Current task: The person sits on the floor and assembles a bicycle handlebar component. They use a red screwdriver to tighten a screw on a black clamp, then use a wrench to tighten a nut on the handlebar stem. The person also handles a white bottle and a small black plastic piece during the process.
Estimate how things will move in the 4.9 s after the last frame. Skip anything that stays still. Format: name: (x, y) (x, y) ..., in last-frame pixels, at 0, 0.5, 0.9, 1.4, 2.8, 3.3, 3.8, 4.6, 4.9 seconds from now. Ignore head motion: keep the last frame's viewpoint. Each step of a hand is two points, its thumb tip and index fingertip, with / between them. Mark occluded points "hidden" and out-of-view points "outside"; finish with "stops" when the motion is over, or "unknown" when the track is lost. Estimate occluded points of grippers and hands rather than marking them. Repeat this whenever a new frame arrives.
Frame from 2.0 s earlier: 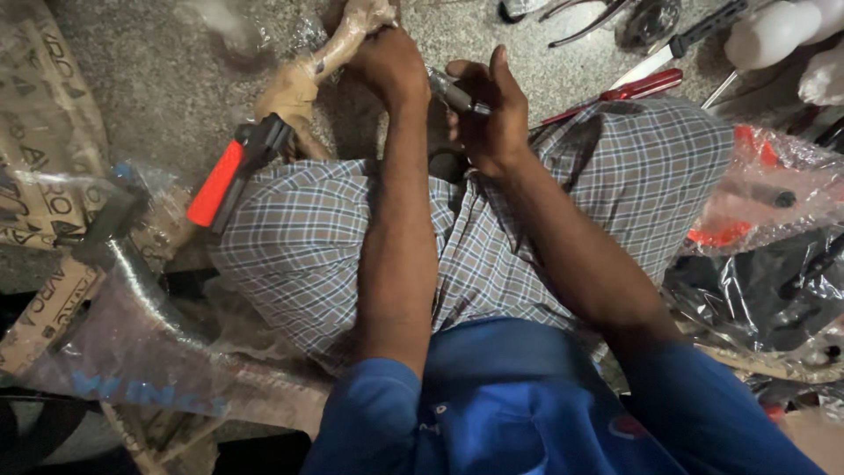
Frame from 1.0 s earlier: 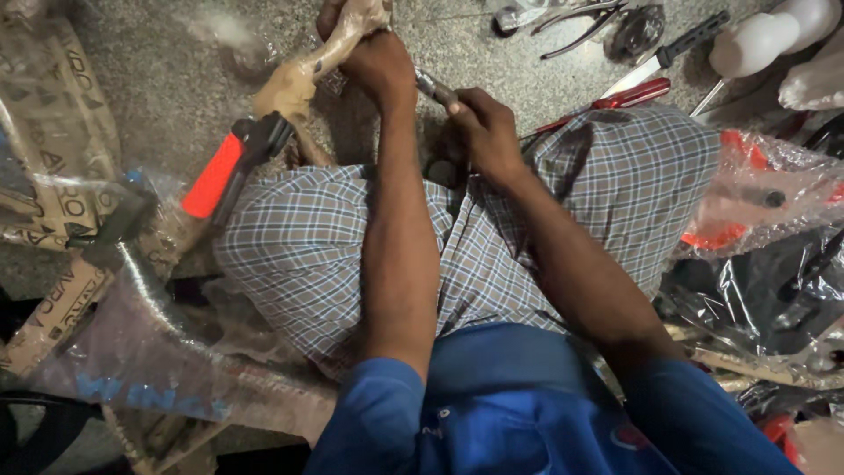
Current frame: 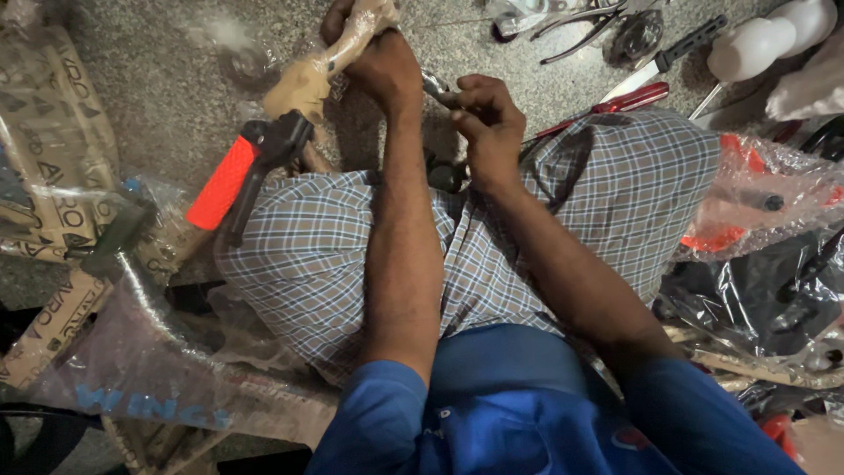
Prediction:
bicycle handlebar with red grips and stem: (372, 18) (355, 21) (356, 25) (369, 22) (457, 21) (423, 11) (397, 14) (383, 24) (385, 21)
left hand: (383, 13)/(352, 2) (375, 22)/(358, 19) (381, 19)/(361, 16) (371, 37)/(376, 11) (407, 34)/(411, 10) (374, 36)/(392, 14) (372, 58)/(354, 29) (365, 56)/(350, 30) (355, 44)/(352, 17)
right hand: (457, 101)/(460, 95) (451, 108)/(461, 88) (454, 97)/(462, 88) (469, 85)/(470, 77) (476, 79)/(464, 65) (451, 93)/(447, 70) (441, 98)/(444, 73) (467, 98)/(463, 89) (462, 99)/(465, 88)

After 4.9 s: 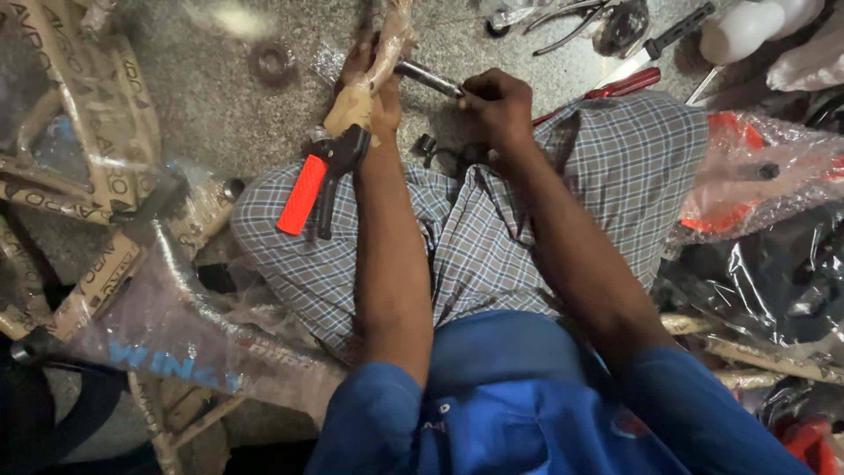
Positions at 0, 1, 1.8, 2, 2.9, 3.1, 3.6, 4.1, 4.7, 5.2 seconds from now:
bicycle handlebar with red grips and stem: (393, 32) (420, 50) (389, 42) (353, 30) (363, 44) (368, 41) (378, 46) (377, 46) (389, 50) (390, 55)
left hand: (368, 54)/(365, 32) (387, 40)/(389, 50) (378, 51)/(388, 42) (355, 50)/(358, 40) (384, 47)/(361, 47) (388, 45)/(367, 44) (394, 46)/(368, 40) (399, 50)/(370, 43) (409, 51)/(382, 51) (414, 60)/(401, 56)
right hand: (465, 98)/(467, 88) (467, 111)/(465, 98) (455, 110)/(453, 93) (440, 122)/(437, 104) (481, 115)/(471, 99) (472, 97)/(462, 95) (477, 83)/(466, 86) (487, 65)/(477, 69) (494, 56)/(480, 69) (467, 43)/(456, 85)

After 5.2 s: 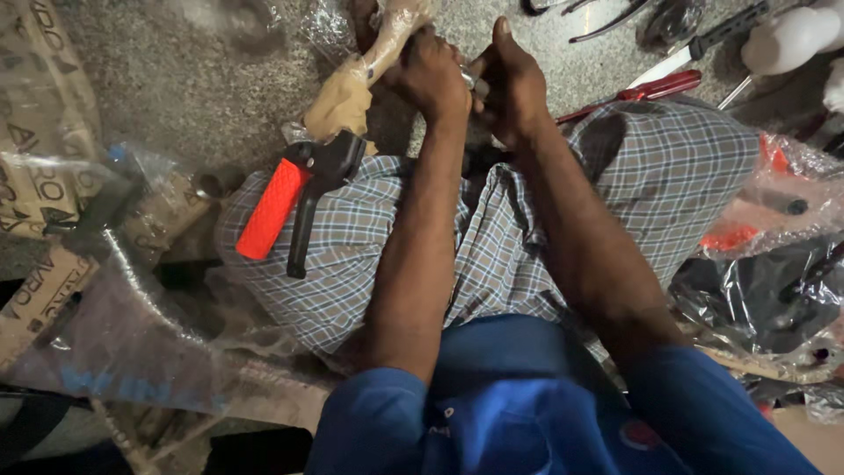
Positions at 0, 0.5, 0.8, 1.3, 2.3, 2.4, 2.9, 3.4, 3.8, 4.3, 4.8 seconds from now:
bicycle handlebar with red grips and stem: (402, 18) (397, 24) (378, 15) (386, 12) (386, 24) (375, 23) (371, 25) (481, 28) (498, 189) (471, 345) (448, 314)
left hand: (429, 27)/(412, 18) (405, 5)/(397, 12) outside/(404, 3) (413, 8)/(399, 15) (417, 3)/(397, 7) (416, 1)/(396, 4) outside (457, 19)/outside (559, 139)/(525, 87) (522, 280)/(509, 247) (511, 250)/(500, 233)
right hand: (505, 21)/(483, 69) (484, 38)/(478, 82) (483, 39)/(484, 78) (487, 40)/(479, 80) (487, 64)/(464, 75) (493, 73)/(465, 74) (517, 33)/(482, 45) (536, 68)/(529, 37) (542, 278)/(550, 207) (601, 214)/(576, 188) (599, 235)/(572, 207)

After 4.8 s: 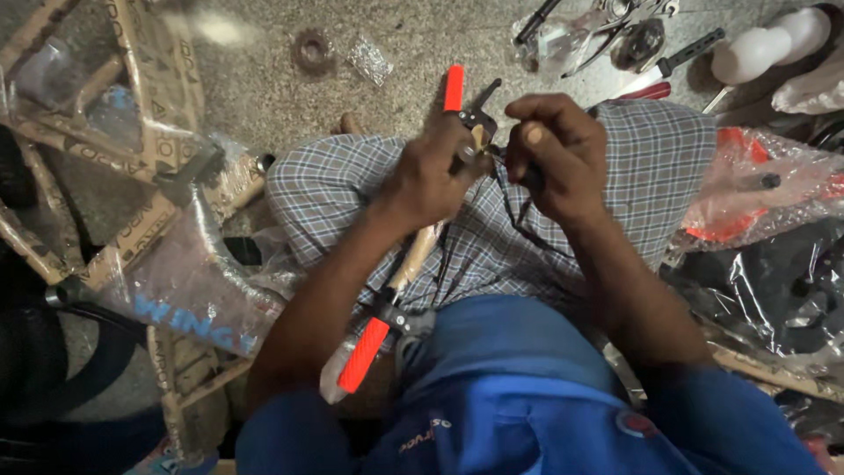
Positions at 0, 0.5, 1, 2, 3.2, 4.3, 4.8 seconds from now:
bicycle handlebar with red grips and stem: (433, 218) (452, 200) (456, 203) (457, 201) (455, 196) (454, 208) (458, 200)
left hand: (480, 166)/(469, 148) (507, 200)/(513, 176) (515, 194)/(504, 176) (518, 187)/(519, 168) (514, 194)/(513, 178) (482, 213)/(479, 205) (474, 197)/(475, 188)
right hand: (532, 130)/(515, 116) (557, 128)/(536, 118) (563, 134)/(540, 133) (541, 117)/(485, 158) (477, 152)/(484, 169) (507, 186)/(499, 189) (533, 228)/(565, 207)

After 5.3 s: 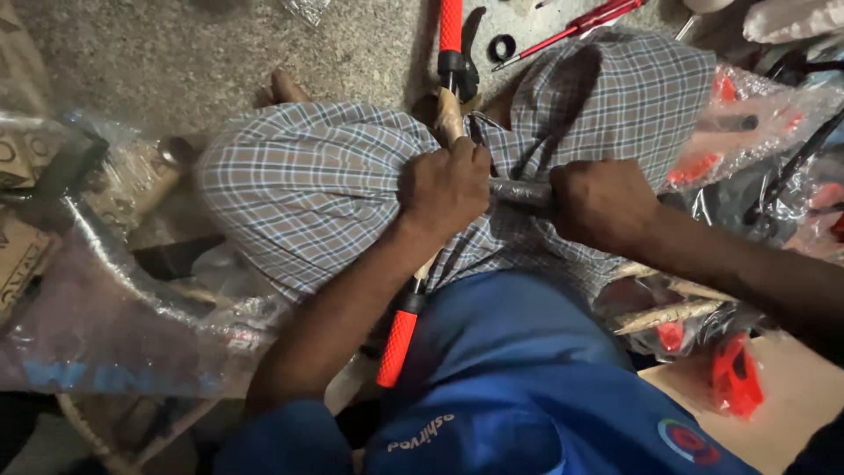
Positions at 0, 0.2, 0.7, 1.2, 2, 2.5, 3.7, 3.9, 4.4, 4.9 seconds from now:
bicycle handlebar with red grips and stem: (446, 187) (443, 184) (429, 178) (379, 146) (397, 149) (393, 146) (391, 147) (387, 151) (389, 141) (389, 138)
left hand: (477, 168)/(472, 167) (472, 169)/(470, 166) (461, 176)/(461, 163) (400, 134)/(398, 116) (423, 139)/(415, 134) (421, 143)/(417, 135) (413, 131)/(412, 128) (408, 137)/(406, 128) (411, 125)/(407, 119) (414, 128)/(411, 122)
right hand: (542, 206)/(565, 195) (533, 219)/(561, 196) (522, 210)/(529, 179) (474, 104)/(470, 76) (504, 144)/(487, 111) (497, 167)/(493, 155) (465, 152)/(479, 134) (452, 161)/(467, 137) (490, 152)/(462, 102) (448, 160)/(459, 151)

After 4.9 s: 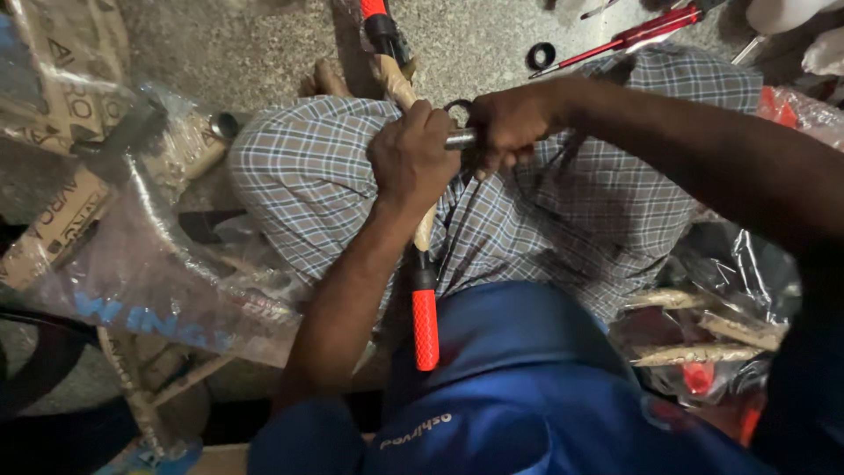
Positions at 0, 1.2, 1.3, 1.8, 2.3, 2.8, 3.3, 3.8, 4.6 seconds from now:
bicycle handlebar with red grips and stem: (422, 148) (433, 150) (433, 148) (395, 49) (413, 53) (405, 30) (406, 61) (420, 51) (417, 61)
black plastic ring clamp: (459, 112) hidden hidden (472, 93) outside outside outside (490, 46) (461, 56)
left hand: (445, 139)/(442, 134) (474, 146)/(485, 120) (481, 143)/(490, 120) outside outside outside outside (475, 20)/outside (438, 32)/(439, 35)
right hand: (477, 172)/(489, 165) (483, 126)/(477, 101) (479, 130)/(470, 105) (483, 99)/(494, 81) outside outside (555, 11)/outside (497, 51)/(490, 14) (458, 41)/(453, 30)

